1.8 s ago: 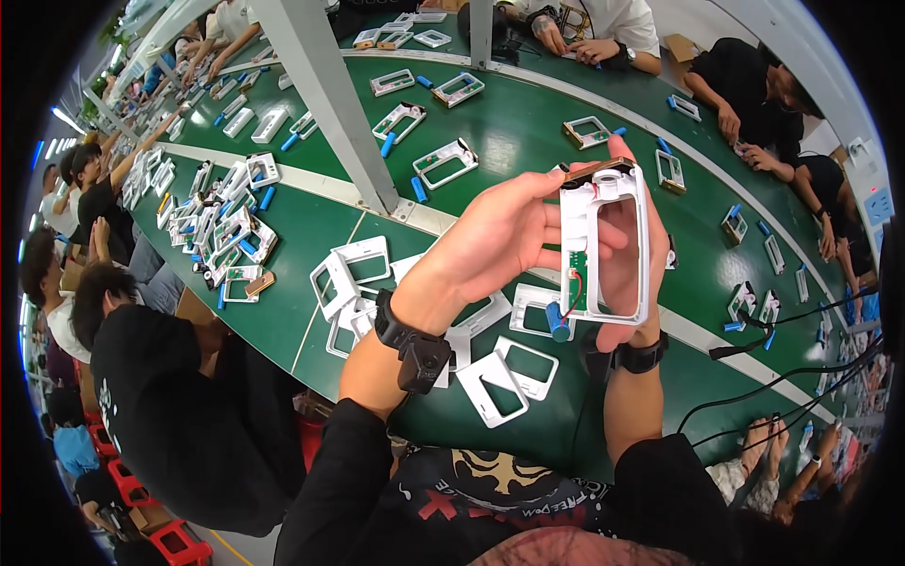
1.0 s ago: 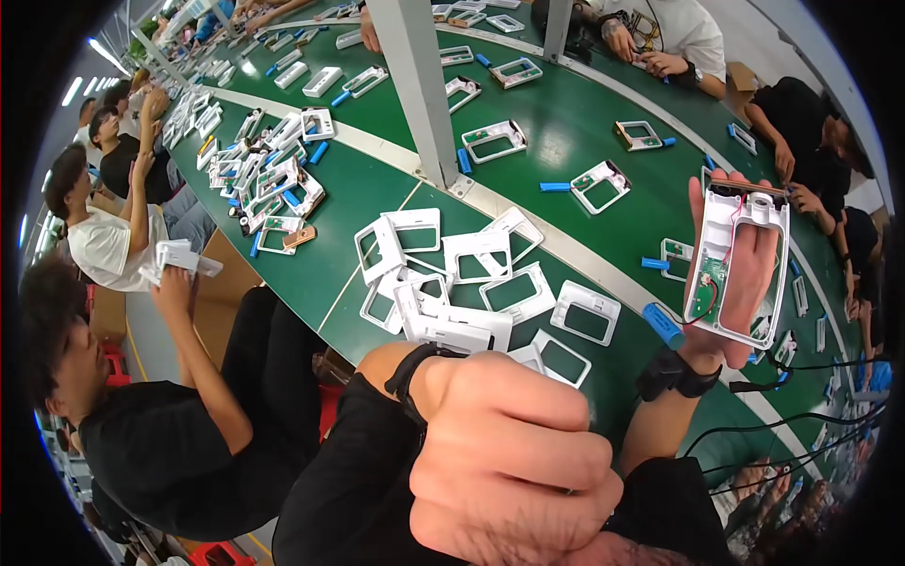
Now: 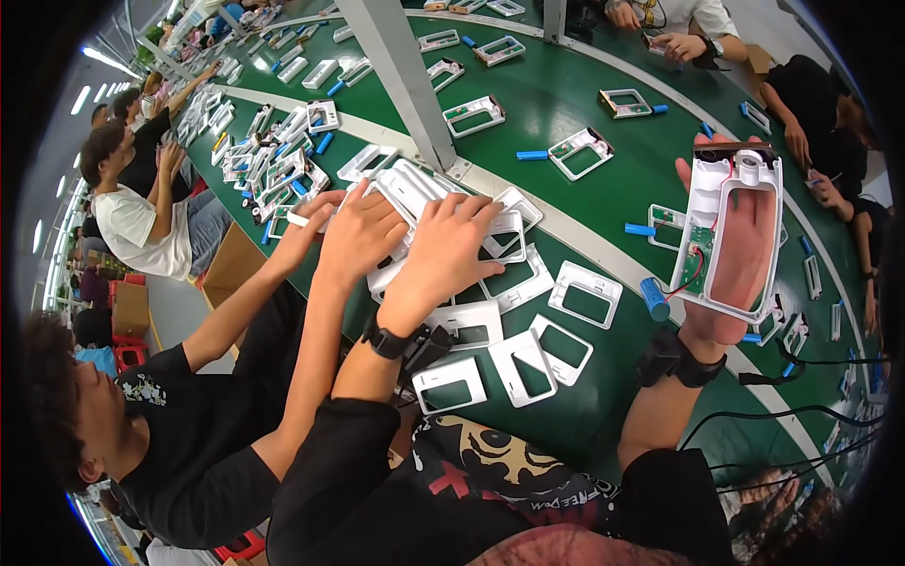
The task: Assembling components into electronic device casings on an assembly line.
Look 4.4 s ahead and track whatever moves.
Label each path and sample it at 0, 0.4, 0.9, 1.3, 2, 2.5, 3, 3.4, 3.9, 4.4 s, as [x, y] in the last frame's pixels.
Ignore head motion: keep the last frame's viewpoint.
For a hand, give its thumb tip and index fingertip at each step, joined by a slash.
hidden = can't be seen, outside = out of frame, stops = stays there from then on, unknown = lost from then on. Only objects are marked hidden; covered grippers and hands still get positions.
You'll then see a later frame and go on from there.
white casing half with circuit board, blue battery and gold cap: [730, 231] [730, 236] [717, 227] [713, 226] [735, 183] [727, 166] [736, 167] [737, 167] [712, 161] [697, 170]
white plastic casing cover: [498, 238] [515, 227] [512, 227] [541, 285] [624, 239] [640, 218] [656, 223] [648, 241] [621, 216] [618, 206]
left hand: [492, 256]/[498, 208] [511, 257]/[524, 198] [513, 259]/[530, 193] [521, 310]/[563, 261] [605, 280]/[637, 184] [633, 281]/[672, 149] [643, 287]/[680, 155] [641, 281]/[679, 154] [625, 164]/[661, 197] [623, 154]/[656, 179]
right hand: [775, 215]/[740, 138] [771, 282]/[752, 138] [711, 318]/[743, 149] [708, 320]/[736, 145] [735, 247]/[749, 133] [700, 184]/[745, 129] [696, 166]/[758, 137] [705, 165]/[762, 141] [703, 178]/[722, 124] [673, 221]/[707, 117]

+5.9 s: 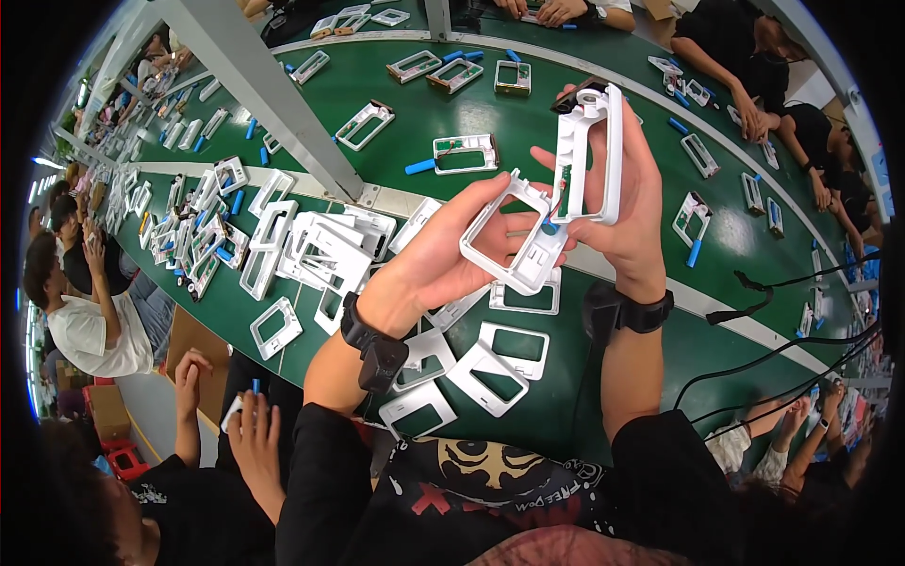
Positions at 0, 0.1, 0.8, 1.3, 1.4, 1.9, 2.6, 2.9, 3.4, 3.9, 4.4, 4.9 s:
white casing half with circuit board, blue battery and gold cap: [588, 154] [584, 156] [573, 172] [565, 172] [564, 171] [557, 158] [522, 182] [513, 190] [499, 212] [491, 212] [506, 200] [514, 197]
white plastic casing cover: [513, 233] [507, 233] [500, 210] [497, 215] [501, 217] [502, 225] [484, 215] [482, 211] [481, 212] [466, 211] [458, 206] [457, 207]
left hand: [499, 169]/[560, 200] [495, 167]/[556, 196] [494, 174]/[515, 147] [510, 204]/[519, 159] [510, 205]/[519, 162] [507, 202]/[522, 178] [503, 215]/[496, 170] [506, 212]/[494, 164] [515, 220]/[502, 162] [493, 212]/[479, 161] [473, 189]/[464, 153] [469, 198]/[455, 150]
right hand: [567, 224]/[594, 83] [563, 230]/[590, 83] [531, 259]/[579, 88] [525, 251]/[573, 99] [526, 245]/[573, 98] [521, 216]/[564, 98] [491, 251]/[527, 107] [488, 258]/[517, 108] [485, 285]/[497, 129] [477, 280]/[489, 129] [491, 266]/[505, 120] [497, 262]/[512, 116]

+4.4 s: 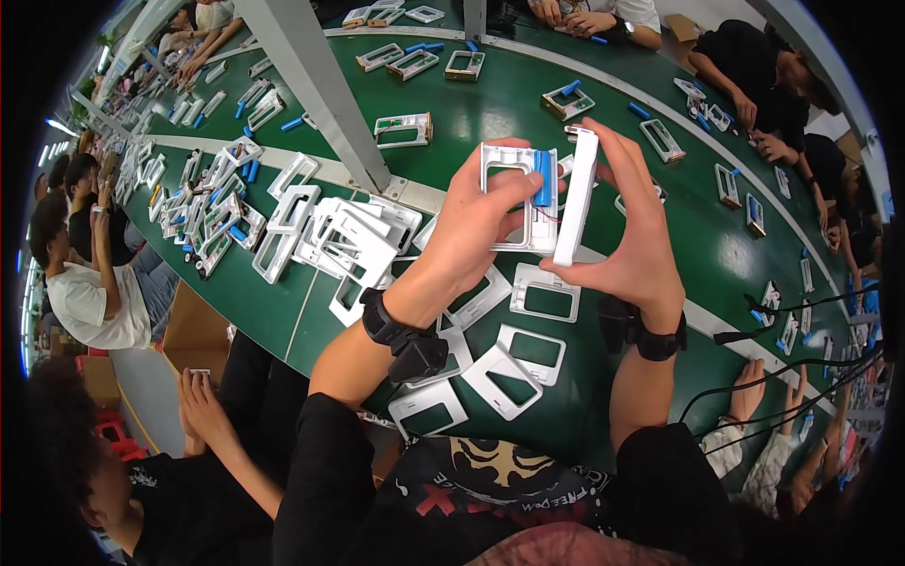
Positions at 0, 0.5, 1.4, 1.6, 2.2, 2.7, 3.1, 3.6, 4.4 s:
white casing half with circuit board, blue battery and gold cap: [575, 197] [582, 195] [554, 210] [558, 211] [559, 207] [551, 204] [547, 197] [544, 197] [536, 203]
left hand: [538, 183]/[528, 148] [533, 192]/[519, 144] [541, 208]/[525, 141] [543, 208]/[525, 143] [556, 233]/[531, 136] [559, 235]/[535, 133] [551, 231]/[541, 147] [551, 220]/[542, 147] [502, 155]/[538, 154]
right hand: [549, 260]/[585, 121] [555, 256]/[591, 119] [536, 270]/[560, 133] [537, 272]/[563, 133] [543, 268]/[565, 133] [538, 256]/[552, 133] [534, 250]/[550, 130] [529, 255]/[546, 131] [523, 255]/[533, 140]

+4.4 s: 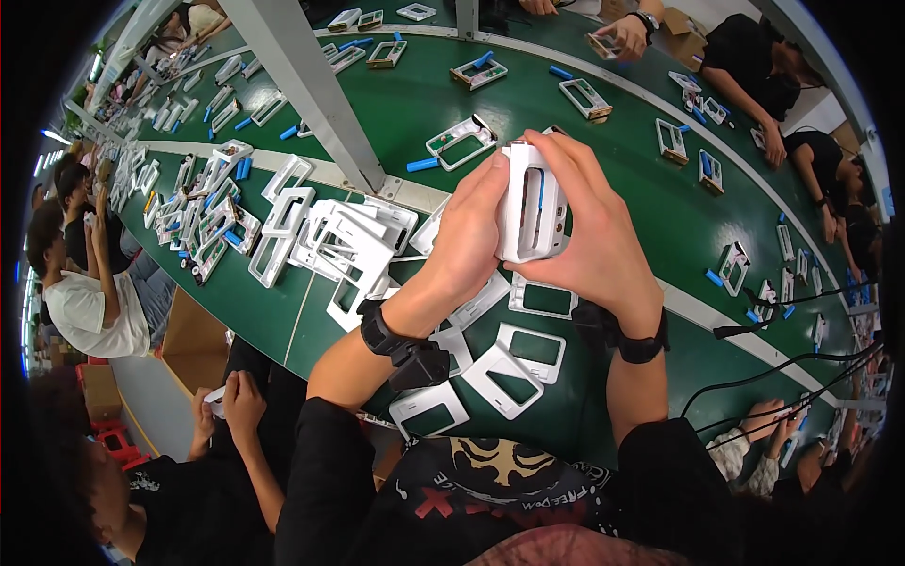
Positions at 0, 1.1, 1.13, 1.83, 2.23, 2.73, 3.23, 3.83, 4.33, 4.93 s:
white casing half with circuit board, blue battery and gold cap: [534, 202] [517, 192] [517, 192] [570, 223] [573, 215] [611, 211] [602, 201] [598, 183] [592, 177] [584, 212]
white plastic casing cover: [515, 202] [503, 192] [502, 192] [564, 230] [568, 220] [603, 208] [593, 196] [589, 179] [585, 176] [581, 215]
left hand: [498, 153]/[535, 152] [513, 162]/[516, 149] [511, 159]/[514, 145] [580, 221]/[569, 190] [583, 215]/[569, 175] [579, 269]/[574, 201] [576, 258]/[563, 199] [561, 237]/[557, 194] [566, 235]/[552, 199] [506, 356]/[515, 277]
right hand: [522, 256]/[530, 137] [510, 241]/[507, 141] [509, 241]/[507, 140] [631, 179]/[580, 197] [637, 159]/[593, 176] [692, 178]/[644, 160] [671, 179]/[603, 148] [682, 187]/[603, 140] [650, 167]/[583, 158] [606, 177]/[606, 194]

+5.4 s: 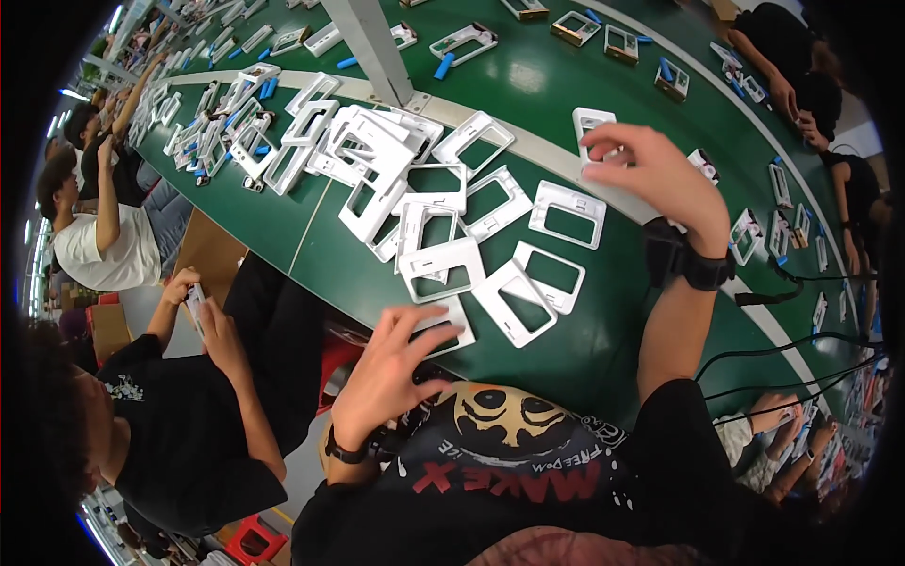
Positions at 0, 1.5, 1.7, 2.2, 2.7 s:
white casing half with circuit board and battery: hidden [199, 152] [181, 155] [386, 44] [736, 182]
left hand: [442, 378]/[450, 317] [217, 175]/[215, 167] [200, 155]/[195, 152] [358, 101]/[355, 76] [680, 129]/[713, 72]
right hand: [590, 167]/[590, 144] [586, 231]/[581, 172] [581, 224]/[576, 165] [600, 186]/[588, 121] [778, 126]/[688, 90]

